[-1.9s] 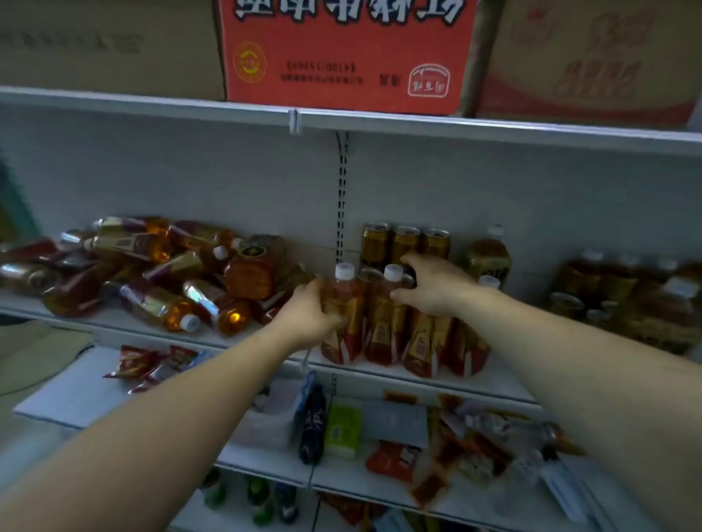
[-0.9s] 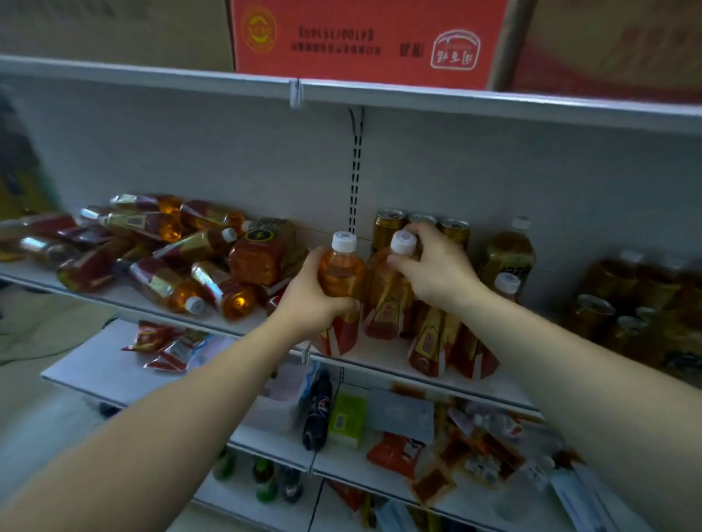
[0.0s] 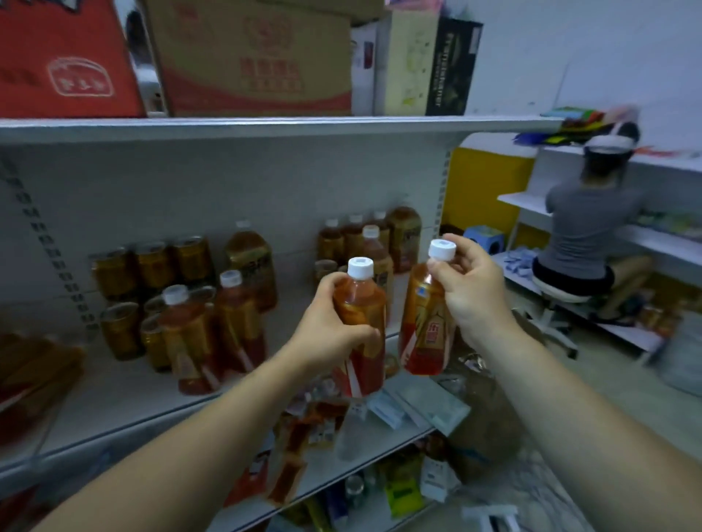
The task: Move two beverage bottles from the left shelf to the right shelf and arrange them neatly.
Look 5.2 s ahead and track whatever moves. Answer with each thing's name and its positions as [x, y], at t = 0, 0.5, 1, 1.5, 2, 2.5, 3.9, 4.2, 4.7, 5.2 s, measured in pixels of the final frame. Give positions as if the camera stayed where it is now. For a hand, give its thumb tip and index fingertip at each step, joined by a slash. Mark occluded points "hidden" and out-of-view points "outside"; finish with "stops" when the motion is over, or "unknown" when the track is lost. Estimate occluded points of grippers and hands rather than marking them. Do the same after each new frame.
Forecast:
small amber tea bottle: [360, 327] [441, 296] [427, 276] [409, 266] [397, 257] [390, 236] stops
small amber tea bottle: [429, 310] [498, 277] [458, 267] [455, 263] [453, 264] [419, 272] [407, 262] stops
large amber bottle with lightning label: [374, 255] [374, 255] [374, 255] [374, 255] [374, 255] [382, 272] [456, 263] [451, 259] [439, 237] [433, 228]
left hand: [378, 332]/[354, 275] [466, 294]/[441, 259] [444, 279]/[427, 246] [427, 265]/[401, 242] [425, 254]/[385, 231] [400, 282]/[379, 268] [412, 292]/[385, 271] [387, 285]/[360, 257] [398, 285]/[356, 263] [386, 290]/[355, 262]
right hand: [427, 256]/[439, 232] [492, 241]/[496, 223] [451, 241]/[455, 227] [445, 255]/[444, 240] [444, 268]/[446, 237] [413, 275]/[411, 242] [454, 263]/[447, 235] [450, 267]/[449, 228] [439, 243]/[441, 213] [425, 237]/[442, 205]

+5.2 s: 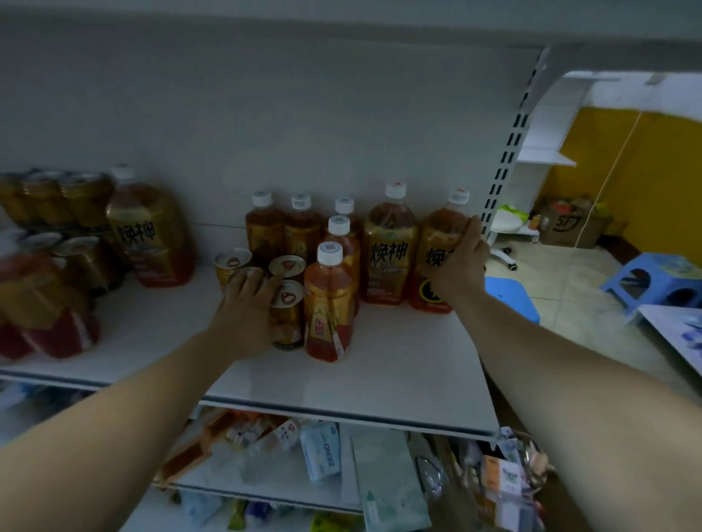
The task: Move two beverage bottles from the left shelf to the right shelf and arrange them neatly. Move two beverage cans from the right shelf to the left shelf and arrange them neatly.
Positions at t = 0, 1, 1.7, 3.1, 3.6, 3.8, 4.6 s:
gold drink can: [233, 268] [233, 268] [230, 281] outside outside outside outside
gold drink can: [286, 314] [286, 314] [277, 326] [102, 321] [4, 336] outside outside
left hand: [297, 326]/[276, 268] [169, 321]/[169, 263] [233, 286]/[236, 258] outside outside outside outside
right hand: [420, 264]/[478, 217] [206, 286]/[245, 244] [253, 312]/[281, 258] [34, 318]/[72, 276] outside outside outside

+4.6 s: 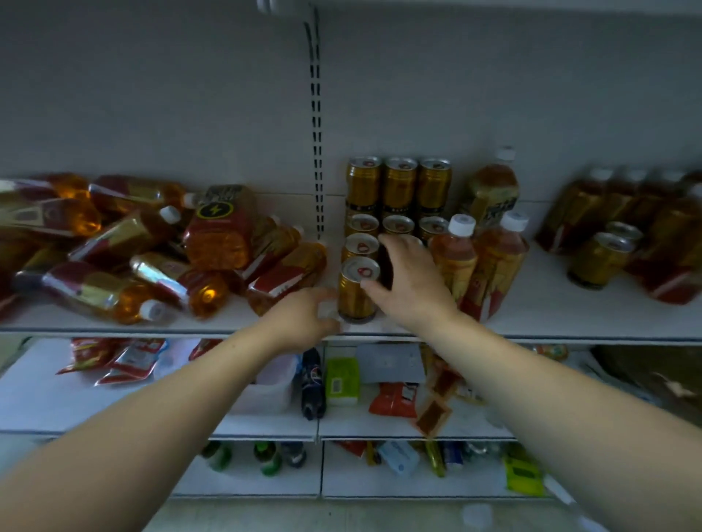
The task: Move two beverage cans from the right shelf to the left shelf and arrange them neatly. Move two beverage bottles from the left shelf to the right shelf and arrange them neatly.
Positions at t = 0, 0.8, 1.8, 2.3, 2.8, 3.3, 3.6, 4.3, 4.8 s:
small amber tea bottle: [453, 261] [452, 273] [597, 297] [664, 277] [669, 275] [668, 282] [669, 283] outside [610, 249]
small amber tea bottle: [495, 267] [497, 268] outside outside outside outside outside outside outside
gold drink can: [599, 260] [599, 260] [599, 260] [599, 260] [599, 260] [599, 260] [599, 260] [599, 260] [528, 281]
left hand: [345, 321]/[342, 287] [476, 283]/[436, 232] [628, 314]/[600, 276] [700, 291]/[667, 257] outside/[661, 245] outside/[662, 252] outside/[666, 253] [635, 277]/[620, 248] [564, 289]/[542, 274]
right hand: [361, 275]/[379, 230] [478, 269]/[495, 234] outside outside outside outside outside outside [616, 233]/[633, 190]

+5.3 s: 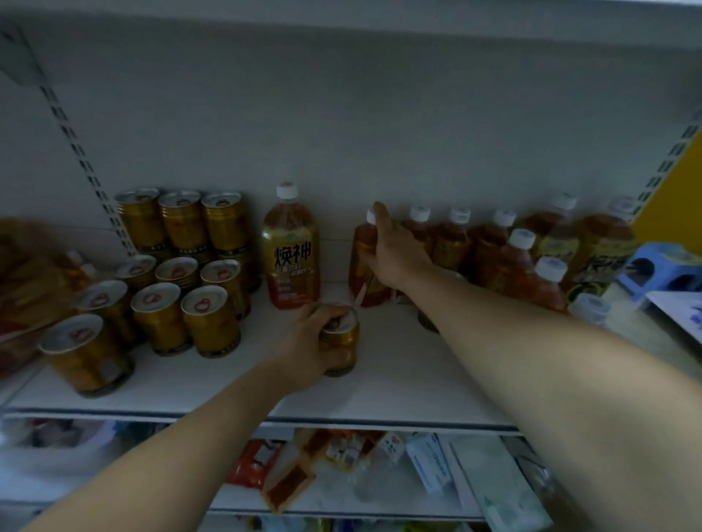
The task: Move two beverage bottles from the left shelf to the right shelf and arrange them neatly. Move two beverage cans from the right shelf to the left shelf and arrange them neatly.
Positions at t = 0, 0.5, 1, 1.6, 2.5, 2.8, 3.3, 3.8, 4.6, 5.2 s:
small amber tea bottle: [587, 313] [587, 313] [587, 313] [587, 313] [587, 313] [587, 313] [587, 313] [587, 313] [587, 313] [574, 356]
large amber bottle with yellow label: [291, 248] [291, 248] [291, 248] [291, 248] [288, 248] [292, 263] [447, 389] [670, 415] [593, 293] [589, 282]
gold drink can: [338, 339] [341, 340] [262, 378] [137, 364] [125, 354] stops
gold drink can: [430, 313] [428, 297] [357, 341] [188, 368] [186, 361] stops
left hand: [344, 352]/[342, 307] [356, 354]/[349, 307] [274, 388]/[265, 335] [124, 378]/[121, 315] [222, 333]/[218, 287] [221, 333]/[219, 285] [355, 404]/[347, 360] [475, 393]/[449, 353] [490, 393]/[454, 353] [593, 410]/[510, 344]
right hand: [364, 251]/[375, 202] [411, 310]/[421, 285] [346, 335]/[359, 314] [174, 373]/[191, 338] [253, 244]/[313, 205] [265, 265]/[310, 223] [411, 392]/[492, 327] [650, 395]/outside [564, 296]/[618, 257] [563, 290]/[616, 249]

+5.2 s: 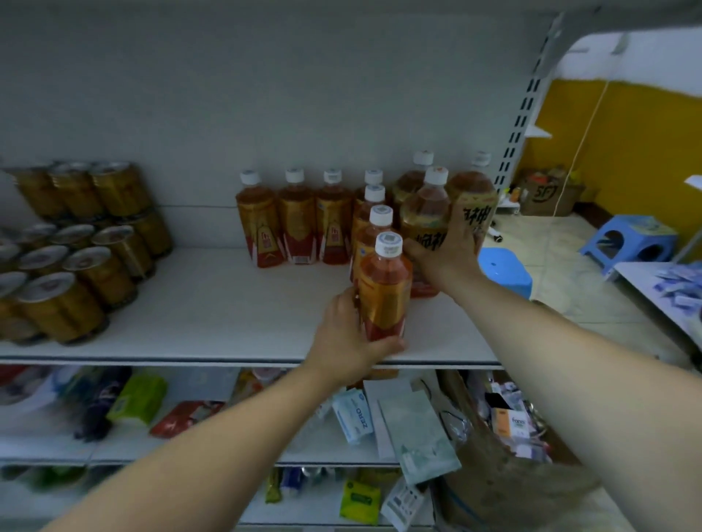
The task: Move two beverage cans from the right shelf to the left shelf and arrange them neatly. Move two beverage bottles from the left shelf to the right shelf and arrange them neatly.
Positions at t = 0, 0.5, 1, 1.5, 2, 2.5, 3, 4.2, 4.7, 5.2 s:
small amber tea bottle: [384, 289] [314, 269] [327, 232] [325, 215] stops
large amber bottle with yellow label: [426, 228] [424, 228] [423, 227] [426, 244] stops
left hand: [401, 335]/[360, 288] [334, 299]/[299, 267] [349, 265]/[314, 227] [276, 277]/[268, 228] outside outside outside outside outside outside
right hand: [406, 237]/[459, 198] [405, 240]/[458, 196] [406, 248]/[459, 199] [315, 190]/[346, 165] outside outside outside outside outside outside

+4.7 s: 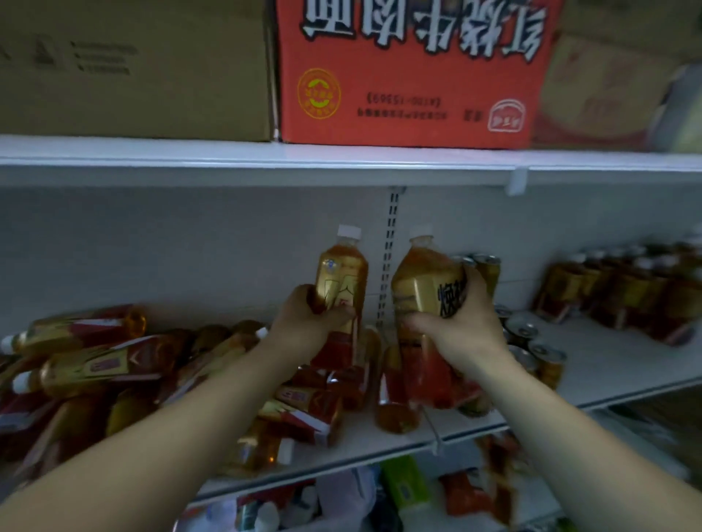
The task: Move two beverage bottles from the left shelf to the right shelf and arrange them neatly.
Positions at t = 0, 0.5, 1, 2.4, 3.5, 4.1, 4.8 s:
large amber bottle with lightning label: [430, 318] outside outside outside outside outside hidden
small amber tea bottle: [339, 298] [645, 343] [685, 333] [676, 308] [672, 303] outside hidden
left hand: [351, 303]/[340, 299] [667, 351]/[625, 325] outside/[671, 320] [689, 320]/[646, 300] [693, 328]/[641, 303] outside/[663, 297] [596, 469]/[522, 411]
right hand: [402, 316]/[451, 265] outside outside outside outside outside [568, 337]/[521, 304]

